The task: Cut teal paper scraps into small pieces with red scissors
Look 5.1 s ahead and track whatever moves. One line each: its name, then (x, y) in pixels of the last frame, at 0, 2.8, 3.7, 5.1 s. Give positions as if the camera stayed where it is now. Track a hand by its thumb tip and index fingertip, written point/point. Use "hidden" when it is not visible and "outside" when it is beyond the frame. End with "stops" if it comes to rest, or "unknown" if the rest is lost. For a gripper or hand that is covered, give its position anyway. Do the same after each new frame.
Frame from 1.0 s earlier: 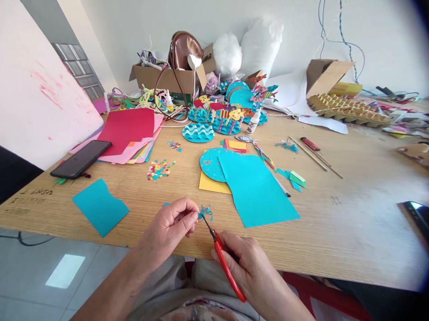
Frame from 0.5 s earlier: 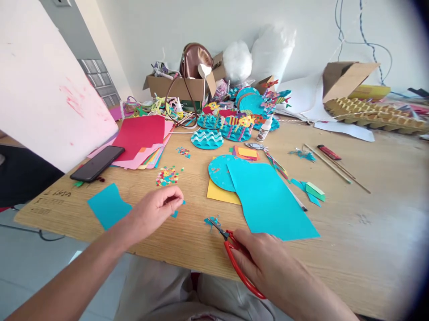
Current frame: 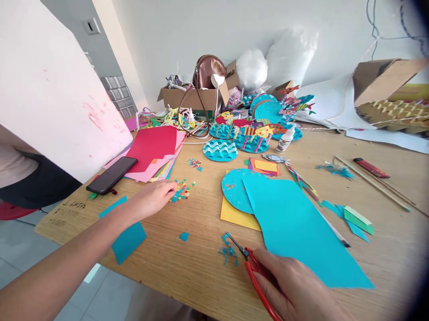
red-handled scissors: (255, 269) (321, 279) (298, 289) (255, 243)
small teal paper piece: (184, 236) (184, 236) hidden (224, 240)
left hand: (173, 191)/(172, 198) (223, 307)/(224, 314) (179, 232)/(182, 239) (217, 241)/(224, 240)
right hand: (249, 266)/(252, 285) (309, 257)/(287, 266) (286, 268)/(274, 286) (227, 246)/(239, 239)

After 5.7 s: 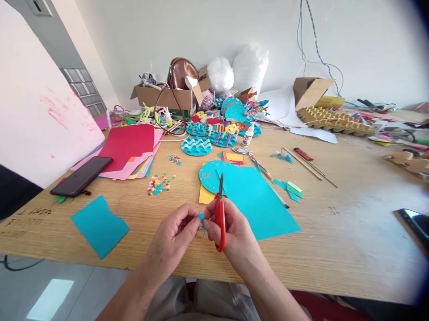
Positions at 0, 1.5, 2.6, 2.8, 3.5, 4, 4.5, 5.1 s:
red-handled scissors: (221, 214) (218, 249) (219, 248) (219, 250) (220, 251) stops
right hand: (199, 222)/(209, 215) (212, 245)/(224, 256) (212, 243)/(224, 257) (211, 247)/(221, 257) (213, 246)/(226, 261) stops

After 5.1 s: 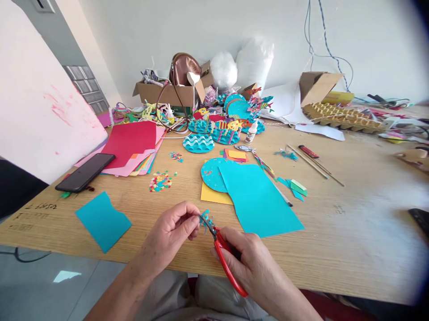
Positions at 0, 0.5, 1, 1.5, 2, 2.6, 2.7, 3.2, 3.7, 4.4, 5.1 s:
red-handled scissors: (223, 250) (224, 249) (224, 250) (225, 250) (226, 251) (223, 252) (223, 253) (225, 252) (225, 253) (230, 248) (224, 234)
small teal paper piece: (201, 218) (201, 215) (202, 217) (204, 216) (204, 216) (203, 219) (204, 220) (204, 221) (201, 219) (185, 209) (157, 179)
left hand: (200, 215)/(200, 226) (202, 216)/(203, 225) (204, 217)/(205, 228) (204, 217)/(205, 227) (201, 215)/(201, 225) (203, 221)/(204, 232) (203, 222)/(204, 233) (200, 218)/(202, 228) (199, 213)/(200, 226) (185, 207)/(183, 213) (155, 182)/(154, 189)
right hand: (215, 244)/(228, 259) (216, 242)/(228, 258) (217, 245)/(226, 257) (218, 243)/(232, 258) (219, 244)/(233, 260) (219, 249)/(228, 261) (218, 249)/(229, 261) (219, 248)/(234, 263) (219, 248)/(233, 264) (224, 239)/(232, 255) (224, 236)/(225, 248)

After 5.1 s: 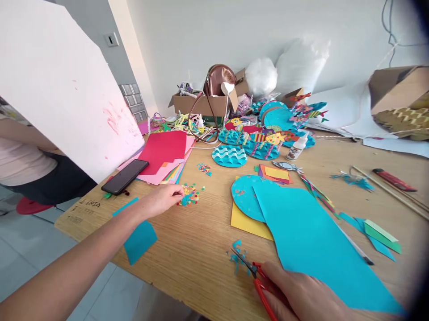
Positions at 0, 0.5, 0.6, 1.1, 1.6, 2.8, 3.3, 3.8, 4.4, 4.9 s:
red-handled scissors: (262, 283) (261, 278) (261, 277) (281, 300) outside (321, 320) (324, 307) outside stops
bunch of teal paper clippings: (237, 256) (237, 256) (237, 256) (237, 256) (237, 256) (237, 256) (237, 256) (237, 256) (234, 243) (238, 251)
left hand: (182, 196)/(181, 203) (183, 196)/(184, 201) (191, 201)/(196, 206) (232, 247)/(230, 254) (227, 269)/(236, 251) (233, 254)/(247, 260) (228, 291)/(249, 278) (210, 245)/(223, 248) (215, 245)/(225, 248) (211, 247)/(223, 248)

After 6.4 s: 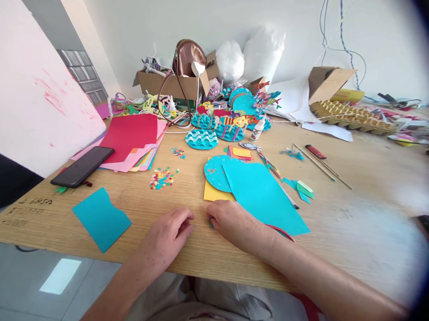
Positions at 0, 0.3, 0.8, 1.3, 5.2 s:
bunch of teal paper clippings: (211, 222) (217, 213) (213, 222) hidden (274, 150)
right hand: (215, 217)/(211, 223) (221, 209)/(213, 213) (218, 217)/(214, 222) (216, 222)/(213, 227) (275, 142)/(277, 138)

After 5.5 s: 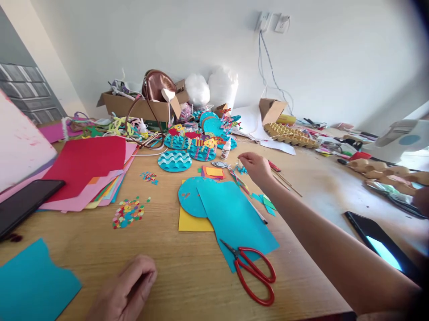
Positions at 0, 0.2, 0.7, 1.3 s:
right hand: (236, 160)/(236, 158) (220, 186)/(215, 189) (207, 267)/(183, 267) (207, 277)/(182, 260)

